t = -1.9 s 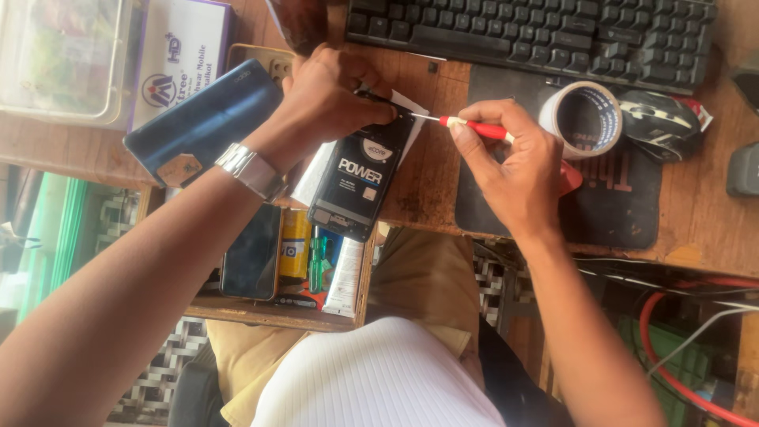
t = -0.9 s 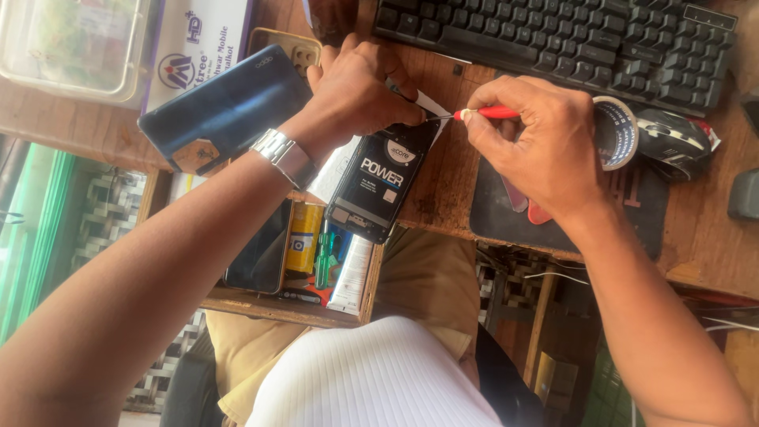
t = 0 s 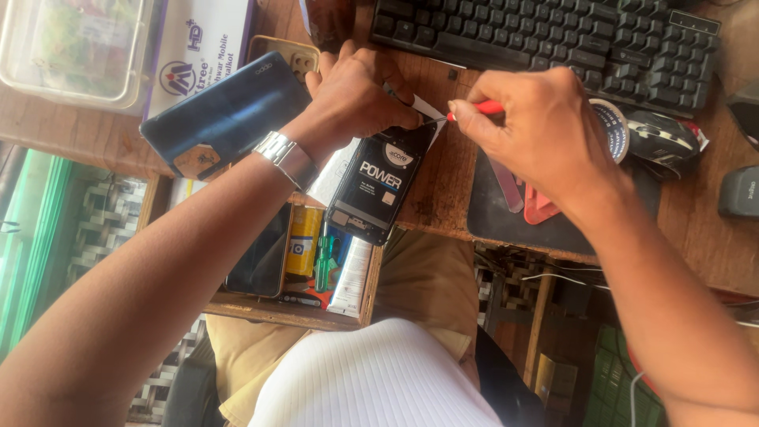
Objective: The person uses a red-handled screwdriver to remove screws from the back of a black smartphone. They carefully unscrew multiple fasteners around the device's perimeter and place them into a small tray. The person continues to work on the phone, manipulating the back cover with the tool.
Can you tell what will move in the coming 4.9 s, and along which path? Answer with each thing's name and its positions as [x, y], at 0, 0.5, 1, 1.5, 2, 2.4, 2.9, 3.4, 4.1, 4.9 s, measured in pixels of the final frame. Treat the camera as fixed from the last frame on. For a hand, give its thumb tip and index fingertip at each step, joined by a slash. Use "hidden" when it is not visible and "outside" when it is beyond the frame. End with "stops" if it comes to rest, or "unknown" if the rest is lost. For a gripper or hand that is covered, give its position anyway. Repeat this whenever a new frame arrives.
red-handled screwdriver: [478, 109] [461, 116] [447, 125] [426, 126] [409, 133] [390, 169] [457, 132] [517, 180] [524, 200] [507, 166]
black smartphone with exposed battery: [382, 176] [377, 182] [375, 185] [369, 185] [355, 193] [353, 204] [358, 200] [387, 197] [400, 205] [400, 197]
left hand: [413, 129]/[401, 101] [409, 137]/[396, 107] [405, 141]/[391, 110] [401, 140]/[386, 109] [382, 148]/[374, 115] [373, 155]/[376, 126] [387, 145]/[400, 136] [440, 111]/[418, 136] [439, 151]/[451, 139] [452, 143]/[450, 136]
right hand: [456, 109]/[473, 102] [431, 123]/[432, 107] [433, 137]/[430, 125] [430, 123]/[442, 117] [387, 157]/[391, 112] [383, 178]/[374, 166] [453, 136]/[445, 121] [503, 180]/[504, 166] [503, 199]/[506, 187] [492, 154]/[502, 134]

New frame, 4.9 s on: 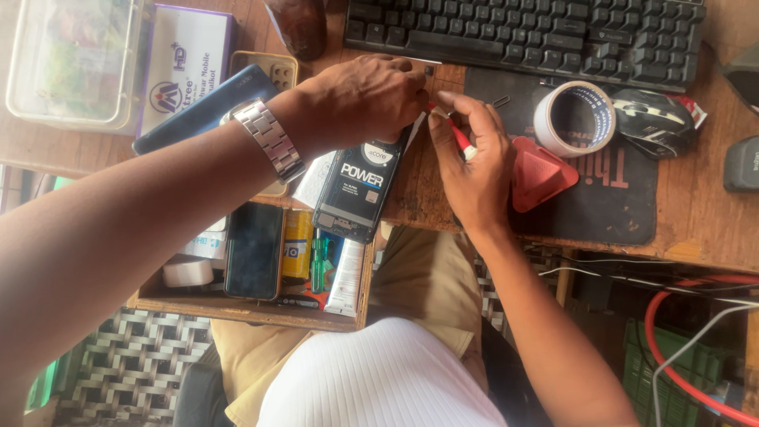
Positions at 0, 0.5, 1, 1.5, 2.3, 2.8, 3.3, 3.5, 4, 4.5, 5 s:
red-handled screwdriver: [452, 128] [448, 134] [448, 131] [445, 139] [448, 133] [455, 129] [450, 123] [445, 124] [415, 139] [417, 138] [379, 108]
left hand: [407, 114]/[405, 108] [394, 133]/[410, 102] [389, 133]/[398, 103] [392, 107]/[405, 105] [390, 128]/[409, 100] [390, 130]/[416, 99] [391, 115]/[392, 86] [333, 149]/[326, 123] [231, 190]/[231, 169] [231, 165]/[231, 148] [330, 176]/[278, 124]
right hand: [434, 117]/[445, 97] [429, 126]/[442, 103] [430, 124]/[441, 101] [426, 130]/[439, 108] [428, 125]/[442, 103] [438, 124]/[450, 102] [437, 121]/[448, 98] [432, 121]/[442, 98] [400, 135]/[412, 113] [402, 137]/[421, 126] [361, 112]/[394, 80]

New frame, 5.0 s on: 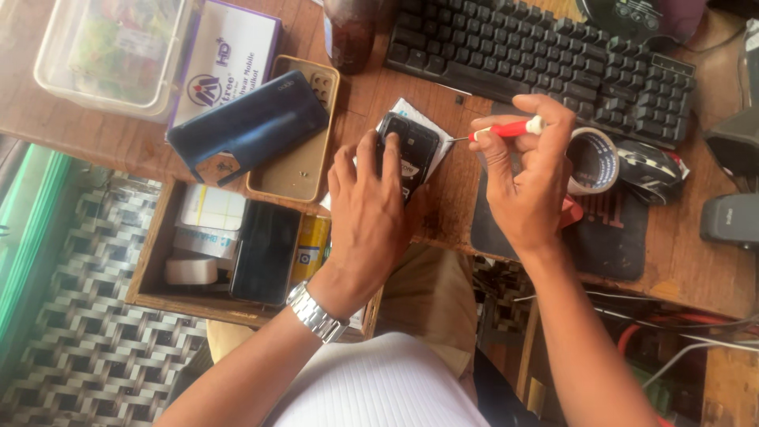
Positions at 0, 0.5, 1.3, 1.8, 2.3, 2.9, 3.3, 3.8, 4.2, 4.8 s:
red-handled screwdriver: [499, 130] [460, 118] [451, 95] [446, 103] [416, 124] [426, 129] [435, 128] [440, 134] [447, 132] [450, 133]
black smartphone with exposed battery: [389, 180] [378, 180] [374, 176] [374, 179] [372, 181] [371, 185] stops
left hand: [425, 186]/[386, 131] [398, 185]/[368, 129] [391, 171]/[363, 117] [388, 182]/[357, 125] [384, 185]/[353, 130] [386, 189]/[354, 135] [390, 189]/[358, 135] [395, 192]/[364, 138] stops
right hand: [481, 132]/[519, 108] [442, 122]/[471, 87] [431, 99]/[453, 94] [430, 117]/[472, 113] [405, 135]/[399, 124] [416, 143]/[417, 112] [426, 138]/[419, 117] [435, 137]/[436, 126] [430, 144]/[432, 118] [431, 147]/[439, 104]

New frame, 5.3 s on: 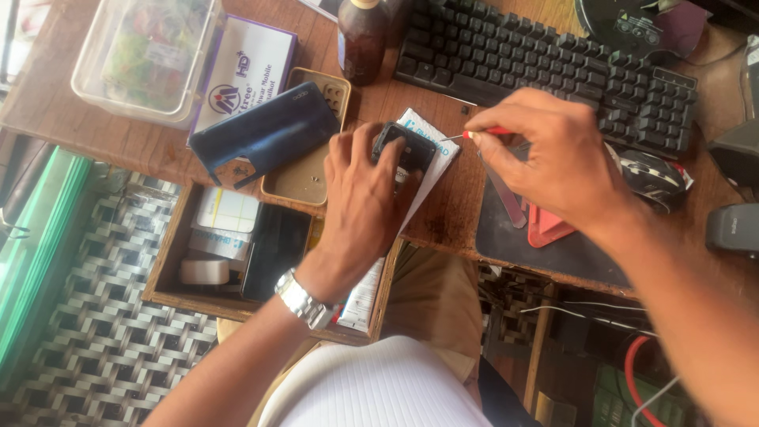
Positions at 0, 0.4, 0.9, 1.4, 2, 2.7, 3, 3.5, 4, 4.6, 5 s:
red-handled screwdriver: [489, 132] [478, 230] [470, 232] [464, 238] [450, 227] [473, 163] [459, 148] [431, 133] [416, 128] stops
black smartphone with exposed battery: [382, 187] [405, 188] [414, 186] [410, 190] [398, 175] [381, 172] [378, 164] [371, 155] [362, 154] stops
left hand: [410, 178]/[401, 140] [447, 135]/[459, 137] [461, 140]/[440, 138] [441, 147]/[443, 137] [335, 172]/[334, 163] [363, 168]/[361, 143] [401, 188]/[388, 143] [392, 175]/[380, 137] [382, 174]/[369, 134] [379, 181]/[367, 140] [377, 179]/[365, 139]
right hand: [477, 138]/[473, 123] [474, 221]/[459, 174] [463, 223]/[443, 164] [460, 230]/[440, 173] [445, 215]/[425, 161] [461, 164]/[473, 145] [446, 151]/[453, 142] [423, 137]/[432, 126] [408, 135]/[414, 119] [408, 133]/[405, 120] [408, 133]/[408, 115]

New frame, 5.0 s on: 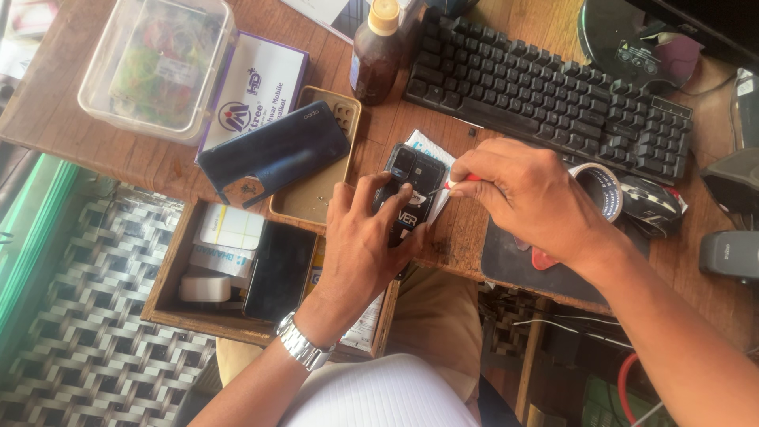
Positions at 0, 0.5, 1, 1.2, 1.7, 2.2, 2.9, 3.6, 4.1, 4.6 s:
red-handled screwdriver: [464, 180] [466, 180] [457, 184] [448, 191] [449, 195] [454, 199] [464, 199] [471, 200] [469, 208] [481, 202]
black smartphone with exposed battery: [401, 208] [402, 209] [402, 212] [399, 215] [397, 221] [399, 224] [403, 222] [403, 219] [411, 223] [416, 231]
left hand: [417, 227]/[407, 187] [419, 227]/[409, 188] [420, 230]/[410, 190] [419, 233]/[409, 193] [415, 237]/[405, 196] [421, 244]/[427, 203] [420, 247]/[430, 202] [422, 243]/[429, 199] [429, 243]/[436, 199] [428, 229]/[441, 204]
right hand: [456, 189]/[458, 171] [459, 186]/[454, 172] [441, 191]/[463, 188] [435, 200]/[440, 181] [451, 194]/[484, 198] [460, 197]/[486, 191] [444, 215]/[452, 177] [451, 203]/[459, 199] [459, 211]/[459, 193] [457, 209]/[471, 173]

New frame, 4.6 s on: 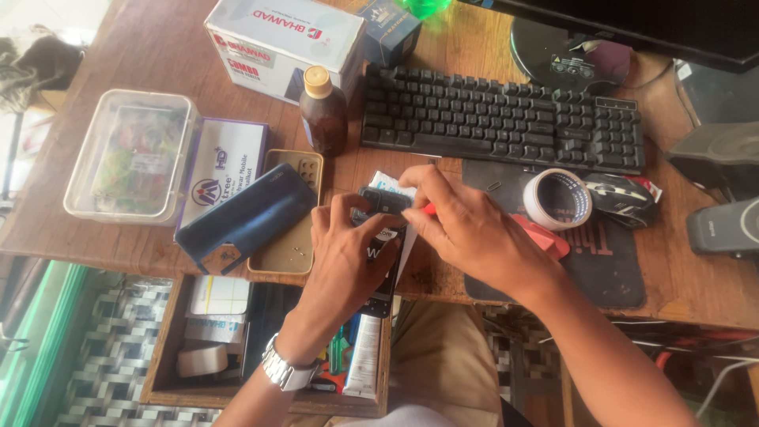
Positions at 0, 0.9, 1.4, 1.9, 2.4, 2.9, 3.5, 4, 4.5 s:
red-handled screwdriver: [428, 209] [429, 162] [451, 167] [452, 167] [457, 175] [456, 184] [473, 193] [486, 188] [499, 178]
black smartphone with exposed battery: [377, 251] [393, 221] [407, 214] [409, 209] [415, 213] [418, 215] [427, 222] [436, 226] [439, 228]
left hand: [391, 248]/[398, 221] [409, 216]/[410, 192] [424, 210]/[423, 191] [425, 207]/[427, 188] [430, 214]/[432, 195] [433, 216]/[435, 196] [440, 221]/[445, 202] [449, 217]/[454, 202] [450, 206]/[448, 207]
right hand: [407, 221]/[412, 183] [411, 175]/[417, 152] [437, 181]/[453, 168] [440, 177]/[436, 158] [457, 187]/[442, 183] [453, 188]/[449, 179] [470, 205]/[460, 195] [484, 194]/[478, 186] [497, 184]/[490, 174]

